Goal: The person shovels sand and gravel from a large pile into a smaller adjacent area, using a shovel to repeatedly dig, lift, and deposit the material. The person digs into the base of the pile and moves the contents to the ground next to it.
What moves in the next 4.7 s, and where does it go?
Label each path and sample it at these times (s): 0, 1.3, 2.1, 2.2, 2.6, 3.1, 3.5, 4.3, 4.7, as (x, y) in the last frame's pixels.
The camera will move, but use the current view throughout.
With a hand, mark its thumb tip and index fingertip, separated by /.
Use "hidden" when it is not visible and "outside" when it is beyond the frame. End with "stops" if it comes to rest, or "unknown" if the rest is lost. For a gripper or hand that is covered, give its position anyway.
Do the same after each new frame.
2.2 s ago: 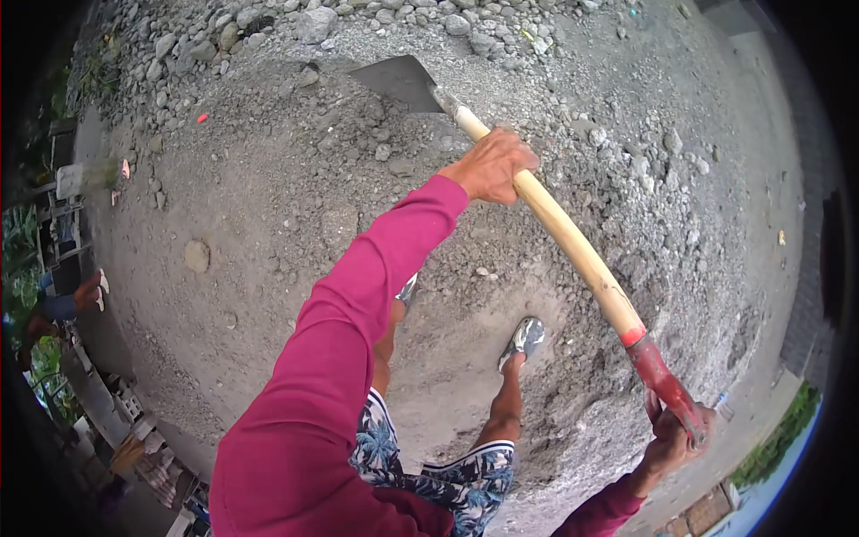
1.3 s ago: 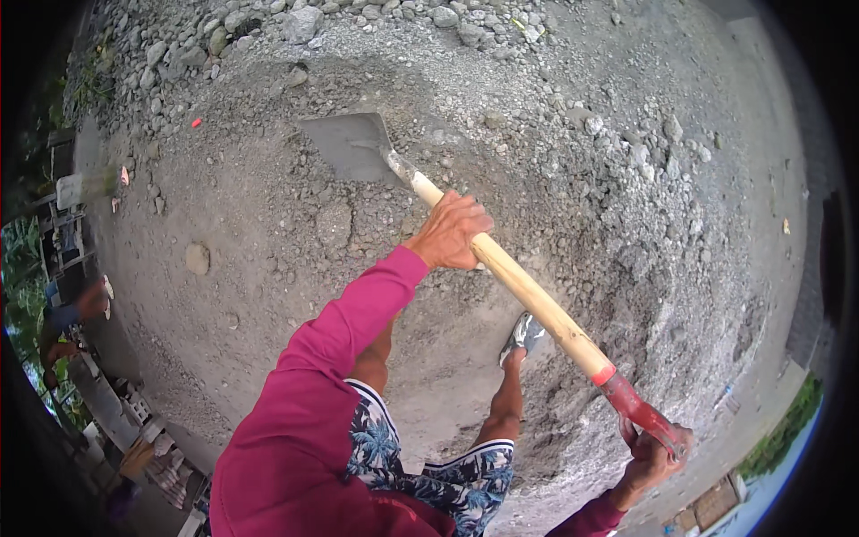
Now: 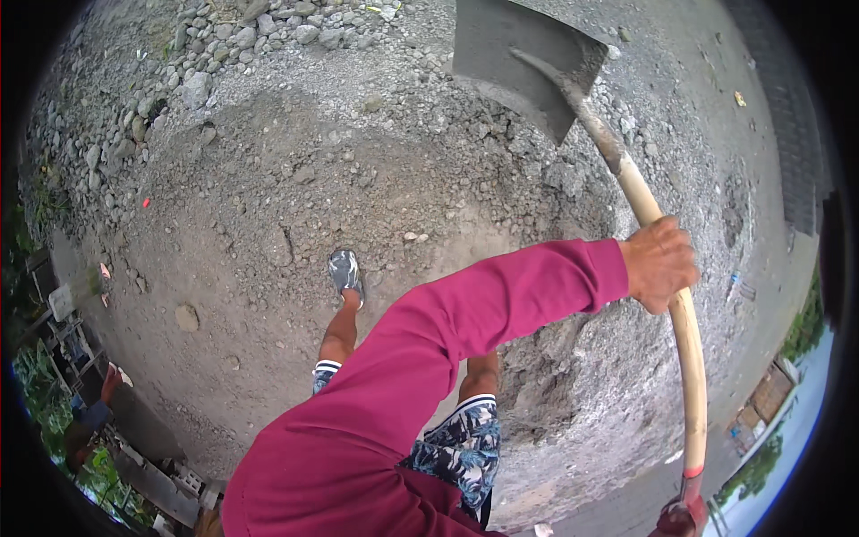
wooden shovel with red handle: (650, 217) (559, 252) (537, 244) (539, 265) (636, 238) (509, 278) (602, 214) (608, 200) (491, 246)
left hand: (655, 288)/(662, 279) (541, 245)/(550, 236) (527, 239)/(533, 232) (530, 257)/(536, 250) (626, 286)/(632, 280) (498, 270)/(505, 261) (591, 257)/(596, 253) (593, 248)/(597, 246) (478, 236)/(484, 227)
right hand: (691, 503)/(685, 499) (660, 407)/(657, 410) (638, 395)/(634, 399) (643, 417)/(640, 418) (683, 455)/(677, 452) (635, 409)/(630, 410) (681, 441)/(670, 443) (673, 435)/(669, 426) (636, 387)/(629, 390)

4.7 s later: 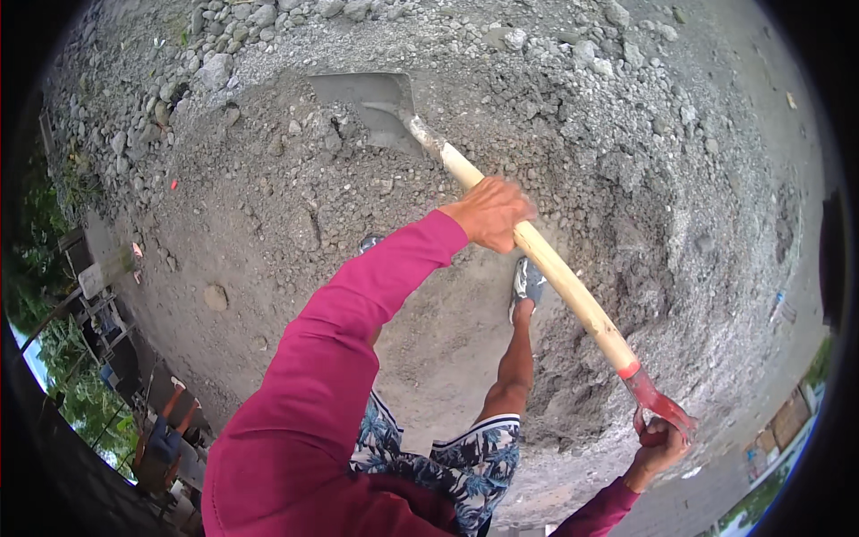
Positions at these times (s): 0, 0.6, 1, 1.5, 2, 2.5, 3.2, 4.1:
wooden shovel with red handle: (532, 244) (509, 184) (537, 276) (650, 326) (624, 339) (542, 272) (458, 369) (523, 371)
left hand: (516, 232)/(523, 220) (496, 187)/(504, 180) (518, 265)/(529, 253) (641, 329)/(647, 328) (622, 363)/(631, 356) (522, 261)/(531, 255) (366, 248)/(403, 239) (520, 329)/(518, 330)
right hand: (677, 424)/(669, 426) (660, 375)/(653, 379) (662, 443)/(658, 441) (683, 504)/(673, 510) (662, 519)/(661, 511) (647, 418)/(642, 419) (531, 513)/(546, 509) (588, 503)/(584, 501)

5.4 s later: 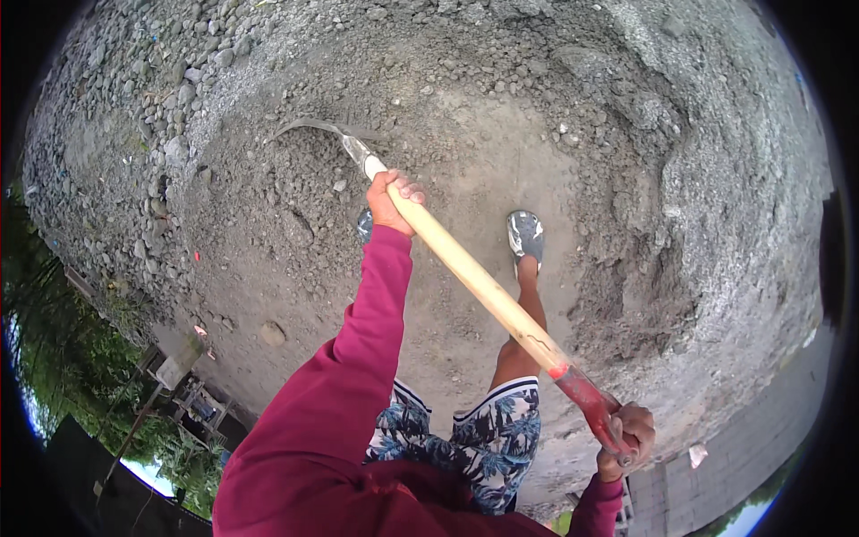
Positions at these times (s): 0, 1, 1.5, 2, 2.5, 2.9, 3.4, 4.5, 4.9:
wooden shovel with red handle: (451, 255) (454, 251) (503, 279) (570, 333) (339, 446) (338, 466) (392, 425) (444, 298) (477, 345)
left hand: (391, 172)/(392, 182) (421, 202)/(419, 207) (457, 234)/(462, 233) (550, 290)/(555, 291) (327, 429)/(331, 428) (344, 441)/(351, 437) (348, 396)/(355, 395) (415, 252)/(415, 257) (449, 306)/(451, 306)
right hand: (617, 424)/(627, 426) (600, 352)/(594, 355) (655, 371)/(652, 370) (732, 477)/(732, 467) (368, 453)/(374, 450) (314, 501)/(308, 484) (584, 461)/(588, 447) (566, 377)/(561, 384) (624, 423)/(619, 425)

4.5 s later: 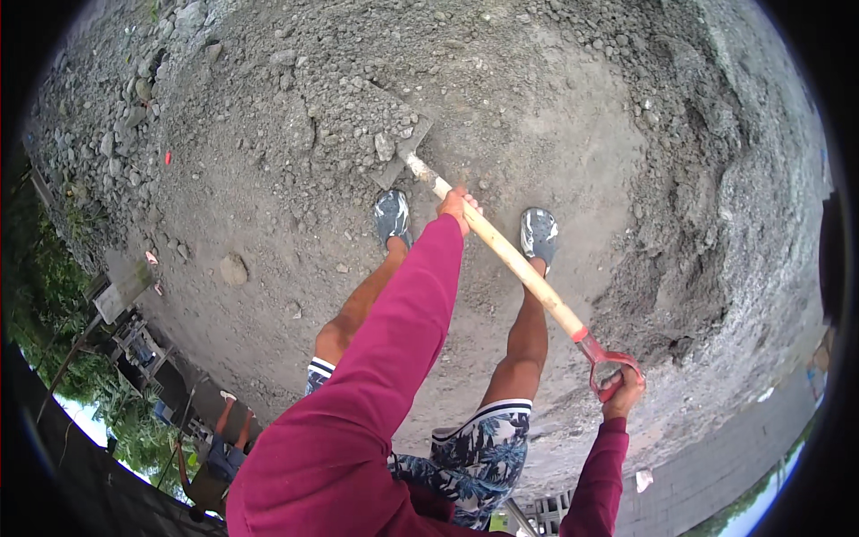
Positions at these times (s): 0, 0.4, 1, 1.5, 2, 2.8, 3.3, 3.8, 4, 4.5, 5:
wooden shovel with red handle: (499, 246) (538, 310) (446, 417) (305, 509) (464, 424) (640, 149) (534, 168) (616, 238) (591, 300) (300, 516) (377, 396)
left hand: (464, 186)/(462, 192) (504, 257)/(506, 258) (409, 370)/(415, 374) (300, 468)/(304, 467) (379, 353)/(393, 339) (609, 107)/(608, 115) (493, 120)/(492, 125) (561, 168)/(560, 178) (535, 224)/(536, 234) (282, 479)/(289, 479) (270, 310)/(275, 321)
right hand: (628, 362)/(622, 370) (673, 419)/(667, 421) (668, 500)/(670, 494) outside (740, 449)/(747, 429) (807, 320)/(801, 330) (696, 306)/(690, 310) (784, 387)/(778, 383) unknown

